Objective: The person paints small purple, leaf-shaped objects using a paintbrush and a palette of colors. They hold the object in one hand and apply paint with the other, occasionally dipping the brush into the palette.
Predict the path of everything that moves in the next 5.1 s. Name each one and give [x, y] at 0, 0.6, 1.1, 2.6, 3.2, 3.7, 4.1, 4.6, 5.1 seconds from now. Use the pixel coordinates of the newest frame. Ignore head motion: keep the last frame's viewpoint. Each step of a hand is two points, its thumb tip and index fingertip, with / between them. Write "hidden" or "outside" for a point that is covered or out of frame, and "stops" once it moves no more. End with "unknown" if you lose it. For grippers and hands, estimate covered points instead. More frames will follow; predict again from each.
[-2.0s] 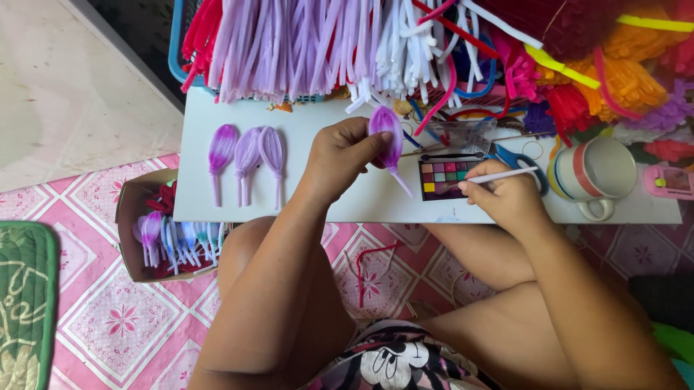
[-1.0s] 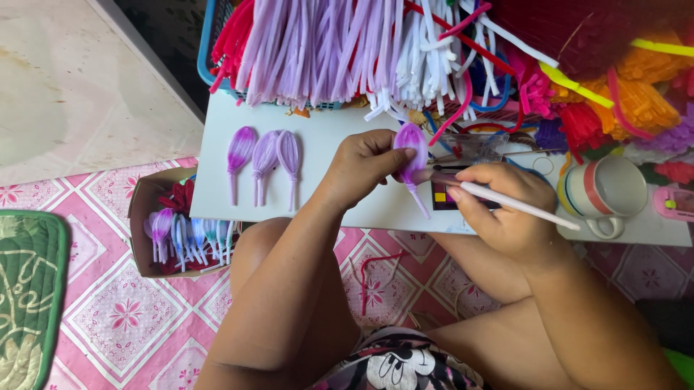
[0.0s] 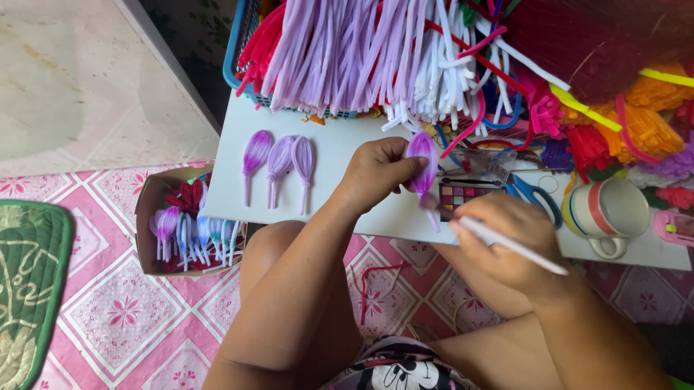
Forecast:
pink-handled makeup brush: [497, 238] [492, 232] [498, 221] [536, 170] [508, 189] [533, 194] [511, 177] [502, 204] [499, 210]
purple pipe-cleaner petal: [422, 165] [421, 165] [430, 171] [409, 164] [264, 140] [252, 153] stops
purple pipe-cleaner petal: [279, 158] [279, 158] [279, 158] [279, 158] [279, 158] [312, 164] [427, 142] [436, 155] [436, 160]
purple pipe-cleaner petal: [291, 153] [291, 153] [291, 153] [291, 153] [291, 153] [329, 160] stops
left hand: [421, 161]/[418, 170] [420, 162]/[419, 171] [430, 168]/[421, 178] [404, 168]/[402, 172] [262, 136]/[254, 144] [310, 165]/[313, 162] [414, 154]/[413, 153] [424, 165]/[429, 160] [436, 169]/[434, 164]
right hand: [458, 220]/[459, 216] [454, 221]/[457, 219] [460, 207]/[469, 198] [490, 152]/[495, 148] [475, 186]/[483, 177] [494, 182]/[501, 176] [481, 188]/[491, 182] [480, 210]/[490, 206] [478, 212]/[486, 208]

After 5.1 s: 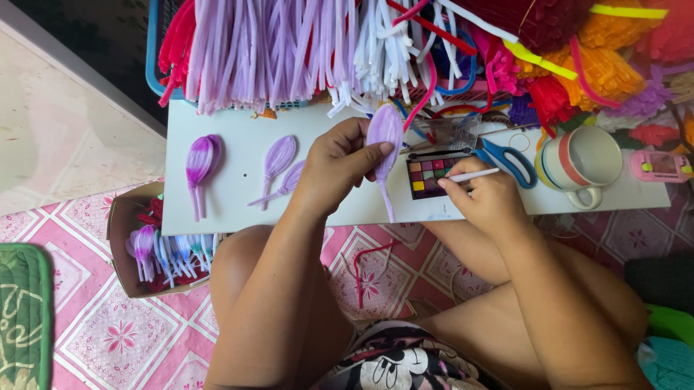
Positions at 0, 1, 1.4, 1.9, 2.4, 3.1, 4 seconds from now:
pink-handled makeup brush: [468, 177] [500, 136] [466, 144] [485, 124] [483, 139] [475, 172] [495, 155]
purple pipe-cleaner petal: [384, 139] [384, 148] [387, 150] [392, 150] [394, 153] [393, 144] [394, 154]
left hand: [387, 147]/[386, 142] [393, 157]/[406, 123] [393, 157]/[407, 126] [398, 160]/[413, 129] [395, 163]/[418, 128] [396, 156]/[403, 126] [393, 165]/[414, 137]
right hand: [448, 182]/[455, 177] [436, 126]/[453, 109] [427, 134]/[437, 123] [450, 118]/[461, 107] [430, 136]/[441, 122] [450, 181]/[454, 174] [441, 148]/[445, 129]

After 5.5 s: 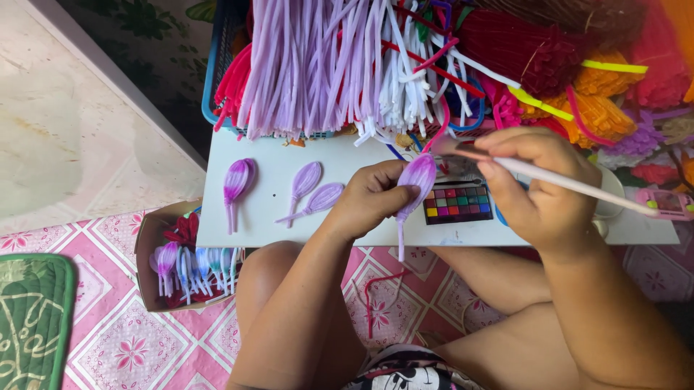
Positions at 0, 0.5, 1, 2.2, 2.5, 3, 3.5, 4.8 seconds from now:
pink-handled makeup brush: [542, 177] [490, 188] [480, 203] [489, 215] [468, 213] [463, 178] [447, 182] [522, 225]
purple pipe-cleaner petal: [415, 181] [406, 167] [404, 168] [401, 167] [398, 166] [414, 174] [407, 172] [404, 174]
left hand: [415, 190]/[417, 193] [409, 180]/[410, 174] [409, 180]/[409, 179] [406, 166]/[406, 174] [408, 166]/[409, 171] [422, 177]/[421, 178] [421, 177]/[418, 180] [412, 176]/[413, 187]
right hand: [488, 159]/[496, 150] [465, 197]/[473, 191] [462, 209]/[470, 204] [441, 205]/[455, 195] [428, 204]/[440, 199] [430, 203]/[435, 199] [429, 189]/[430, 188] [482, 218]/[487, 209]

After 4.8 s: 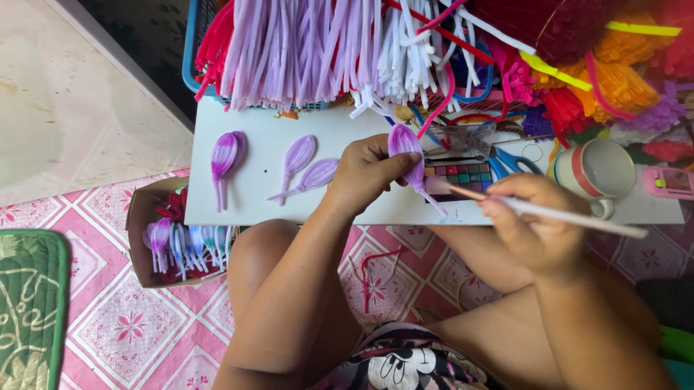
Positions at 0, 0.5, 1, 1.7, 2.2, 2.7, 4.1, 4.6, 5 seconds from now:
pink-handled makeup brush: [531, 209] [481, 229] [487, 217] [485, 215] [507, 182] [491, 189] [475, 209] [503, 198] [514, 195]
purple pipe-cleaner petal: [406, 153] [407, 153] [406, 153] [406, 152] [399, 148] stops
left hand: [414, 155]/[415, 166] [413, 157]/[416, 164] [409, 157]/[412, 163] [409, 157]/[412, 161] [404, 151]/[407, 156] [401, 149]/[403, 153] [402, 145]/[402, 152] [409, 147]/[408, 157] [410, 146]/[407, 156]
right hand: [489, 201]/[495, 192] [442, 211]/[446, 207] [452, 205]/[457, 204] [447, 203]/[451, 205] [481, 182]/[484, 179] [469, 187]/[468, 182] [439, 194]/[443, 192] [460, 188]/[462, 186] [474, 181]/[476, 175]

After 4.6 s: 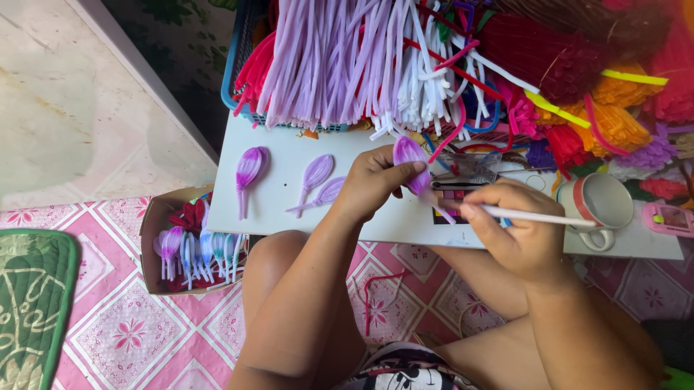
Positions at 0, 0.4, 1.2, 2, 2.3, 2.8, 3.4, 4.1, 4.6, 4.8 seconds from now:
pink-handled makeup brush: [507, 213] [517, 210] [499, 211] [513, 182] [510, 172] [511, 155] [497, 168] [453, 189] [495, 184] [478, 190]
purple pipe-cleaner petal: [411, 165] [411, 165] [418, 160] [428, 169] [425, 169] [279, 133] [248, 157] stops
purple pipe-cleaner petal: [332, 191] [332, 191] [332, 191] [332, 191] [332, 191] [332, 191] [332, 191] [433, 169] [465, 172] [442, 171]
left hand: [421, 165]/[420, 175] [422, 165]/[418, 173] [418, 171]/[424, 168] [420, 181]/[440, 160] [415, 179]/[435, 165] [276, 154]/[271, 139] [320, 185]/[312, 179] [423, 181]/[417, 182] [469, 200]/[460, 200] [433, 183]/[429, 182]
right hand: [468, 203]/[470, 202] [481, 197]/[483, 192] [463, 199]/[468, 198] [463, 168]/[473, 165] [468, 161]/[477, 153] [507, 159]/[509, 149] [475, 157]/[475, 152] [427, 192]/[433, 200] [460, 200]/[452, 202] [442, 198]/[450, 215]

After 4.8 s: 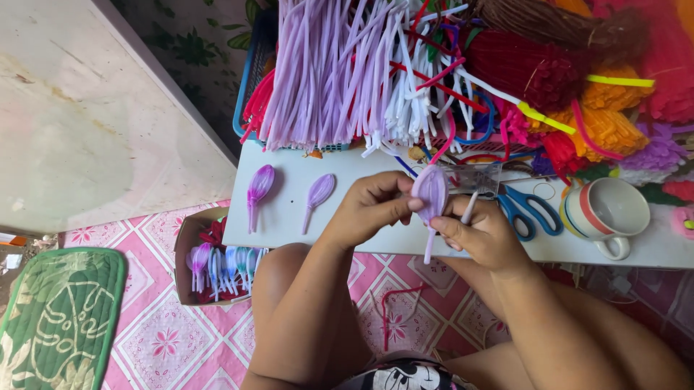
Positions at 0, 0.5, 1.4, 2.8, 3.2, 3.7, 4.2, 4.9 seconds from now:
pink-handled makeup brush: [468, 210] [472, 207] [479, 202] [544, 198] [506, 194] [489, 201] [501, 184] [537, 200]
purple pipe-cleaner petal: [429, 194] [416, 179] [436, 172] [413, 176] [417, 181] stops
left hand: [419, 205]/[416, 204] [408, 179]/[404, 188] [435, 197]/[432, 175] [405, 193]/[417, 169] [406, 197]/[426, 169] [409, 198]/[427, 167] [407, 200]/[428, 171] [408, 198]/[423, 174]
right hand: [434, 219]/[443, 235] [418, 213]/[429, 204] [437, 204]/[421, 210] [508, 194]/[512, 183] [463, 185]/[470, 172] [453, 187]/[462, 179] [462, 175]/[469, 166] [498, 201]/[500, 197]

